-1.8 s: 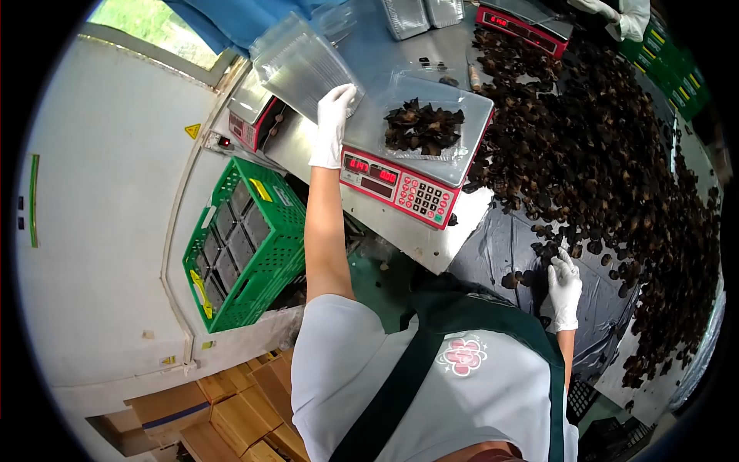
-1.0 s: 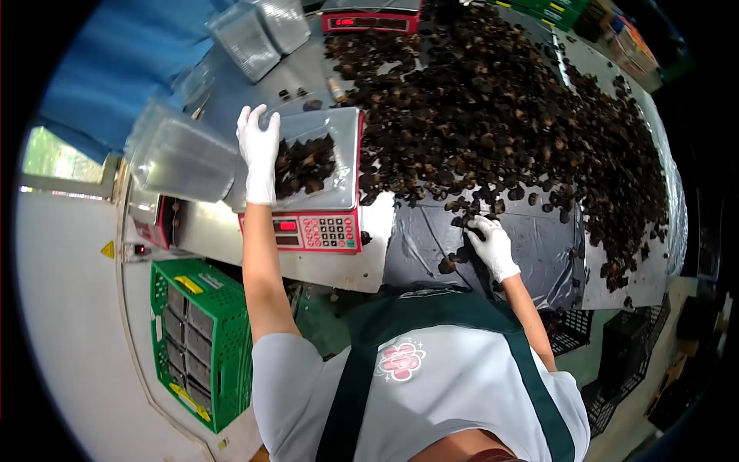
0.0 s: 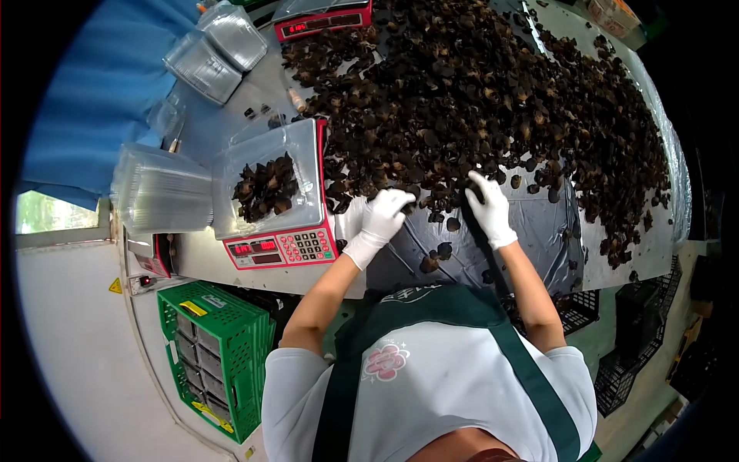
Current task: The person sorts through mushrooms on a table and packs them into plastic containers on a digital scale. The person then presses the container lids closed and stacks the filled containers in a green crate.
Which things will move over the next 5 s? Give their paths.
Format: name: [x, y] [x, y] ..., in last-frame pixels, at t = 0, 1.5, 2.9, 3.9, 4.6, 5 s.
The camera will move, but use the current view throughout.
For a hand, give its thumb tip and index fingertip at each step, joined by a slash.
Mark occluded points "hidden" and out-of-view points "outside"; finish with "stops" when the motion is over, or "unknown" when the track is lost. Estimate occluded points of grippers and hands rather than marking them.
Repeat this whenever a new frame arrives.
clear plastic clamshell container of mushrooms: [266, 188] [266, 188] [266, 188] [266, 188] [273, 202] [268, 205]
left hand: [397, 210]/[411, 199] [424, 223]/[431, 216] [265, 190]/[236, 166] [233, 223]/[221, 212] [259, 236]/[237, 217] [235, 213]/[230, 196]
right hand: [468, 192]/[471, 174] [462, 212]/[466, 205] [465, 222]/[467, 211] [442, 246]/[441, 238] [319, 196]/[318, 177] [300, 179]/[299, 164]

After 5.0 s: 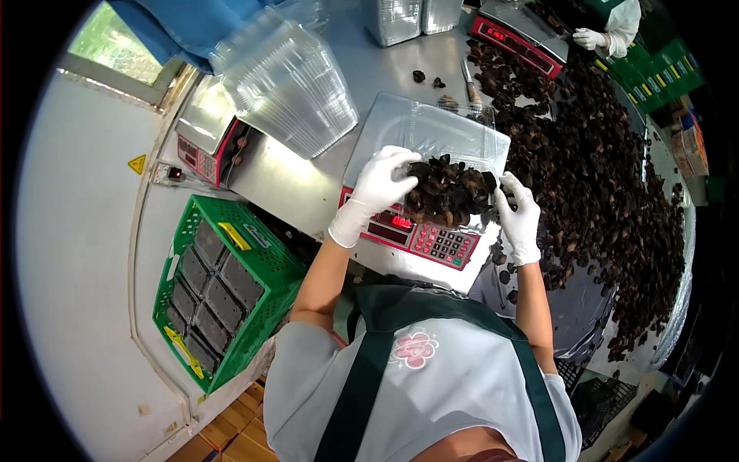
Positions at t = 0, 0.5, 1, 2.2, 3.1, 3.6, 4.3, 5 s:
clear plastic clamshell container of mushrooms: [448, 192] [447, 190] [451, 191] [449, 189] [464, 193] [449, 192] [450, 194] [455, 198]
small handful of dark mushrooms: hidden hidden hidden [505, 225] [504, 235] stops
dark mushroom piece: hidden hidden hidden hidden [459, 185] [427, 132] [422, 165] hidden
left hand: [411, 178]/[415, 156] [435, 157]/[440, 143] [429, 188]/[427, 179] [435, 166]/[447, 135] [459, 195]/[483, 163] [419, 133]/[422, 119] [420, 166]/[426, 151] [428, 184]/[428, 175]
right hand: [498, 191]/[503, 178] [491, 186]/[487, 174] [508, 184]/[499, 181] [508, 201]/[495, 204] [509, 218]/[501, 212] [514, 226]/[511, 212] [505, 215]/[499, 208] [504, 212]/[497, 207]

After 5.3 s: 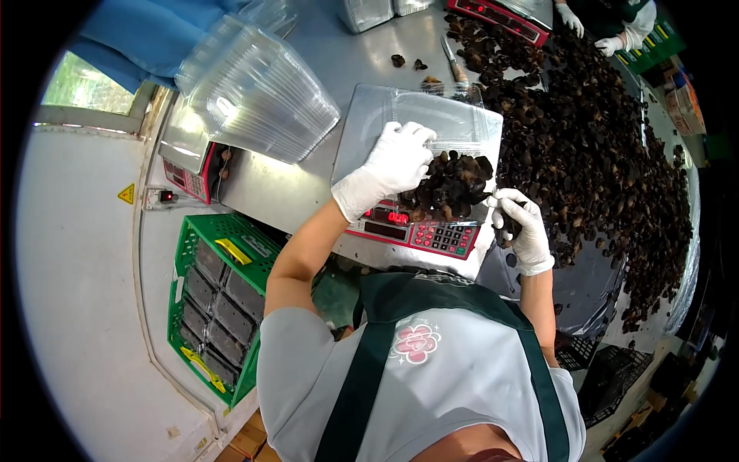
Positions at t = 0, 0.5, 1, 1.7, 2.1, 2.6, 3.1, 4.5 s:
left hand: [420, 169]/[419, 165] [470, 186]/[476, 162] [359, 110]/[356, 100] [391, 119]/[384, 103] [380, 119]/[376, 106] [378, 121]/[375, 109] [375, 118]/[373, 108] [352, 119]/[347, 107]
right hand: [505, 199]/[497, 196] [518, 217]/[508, 207] [604, 329]/[610, 337] [577, 225]/[589, 221] [583, 230]/[587, 231] [585, 214]/[591, 214] [586, 205]/[600, 199] [544, 183]/[542, 168]

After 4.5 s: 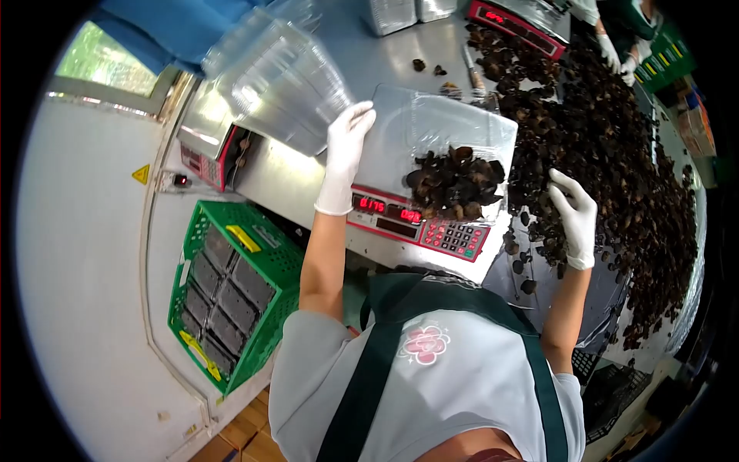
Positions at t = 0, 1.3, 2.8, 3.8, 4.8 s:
clear plastic clamshell container of mushrooms: [455, 184] [457, 184] [371, 313] [218, 282] hidden
left hand: [373, 116]/[369, 104] [419, 215]/[400, 181] [313, 301]/[297, 304] [203, 296]/[206, 288] [259, 95]/[248, 91]
right hand: [553, 189]/[552, 174] [504, 212]/[512, 190] [418, 277]/[409, 288] [359, 299]/[358, 293] [459, 296]/[458, 292]

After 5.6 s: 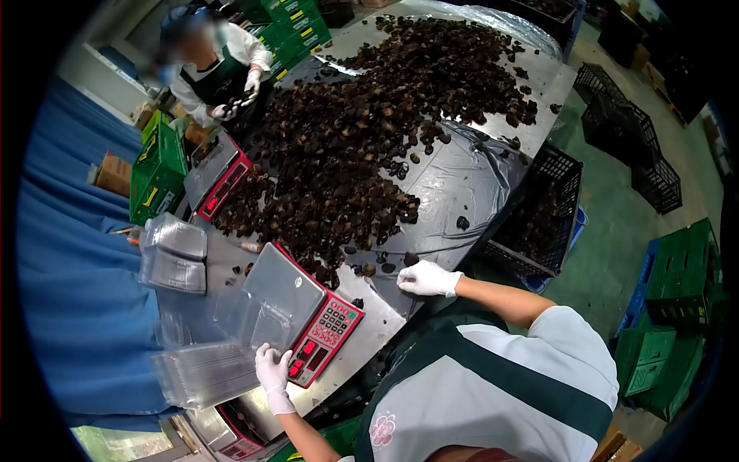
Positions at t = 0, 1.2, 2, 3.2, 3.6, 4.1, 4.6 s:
empty clear plastic clamshell container: [254, 327] [270, 310] stops
large pile of dark mushrooms: [352, 139] [375, 127] [362, 138] [359, 159] [361, 145] [367, 145] [370, 154]
left hand: [290, 354]/[278, 358] [395, 192]/[392, 178] [383, 165]/[346, 146] [404, 150]/[386, 125] [381, 171]/[366, 161] [382, 142]/[352, 125] [422, 241]/[409, 229]
right hand: [402, 286]/[402, 284] [508, 82]/[509, 82] [374, 122]/[361, 113] [395, 78]/[388, 81] [379, 142]/[363, 125] [399, 122]/[403, 108] [446, 221]/[437, 216]

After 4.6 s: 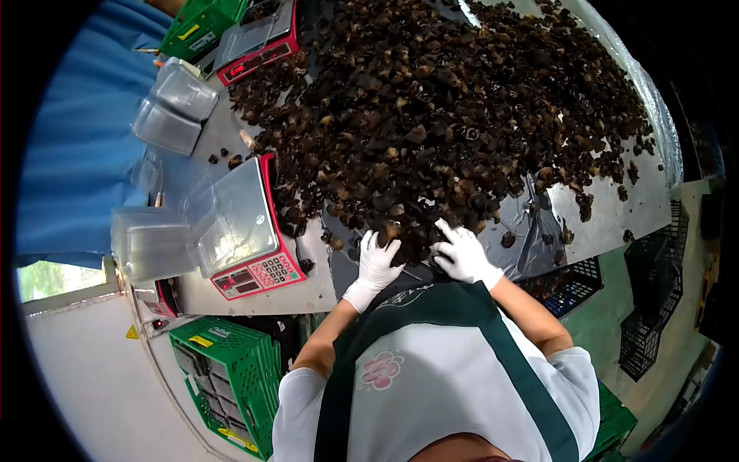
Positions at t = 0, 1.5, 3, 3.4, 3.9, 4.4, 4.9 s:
large pile of dark mushrooms: [433, 110] [437, 108] [420, 141] [421, 142] [417, 136] [417, 138] [420, 148]
left hand: [403, 257]/[400, 238] [402, 186]/[417, 156] [381, 279]/[353, 240] [386, 289]/[383, 259] [391, 270]/[391, 252] [327, 245]/[327, 236] [375, 276]/[352, 237]
right hand: [439, 261]/[435, 250] [433, 194]/[441, 145] [464, 259]/[470, 223] [465, 272]/[475, 229] [431, 257]/[436, 227] [402, 221]/[400, 216] [498, 272]/[504, 248]

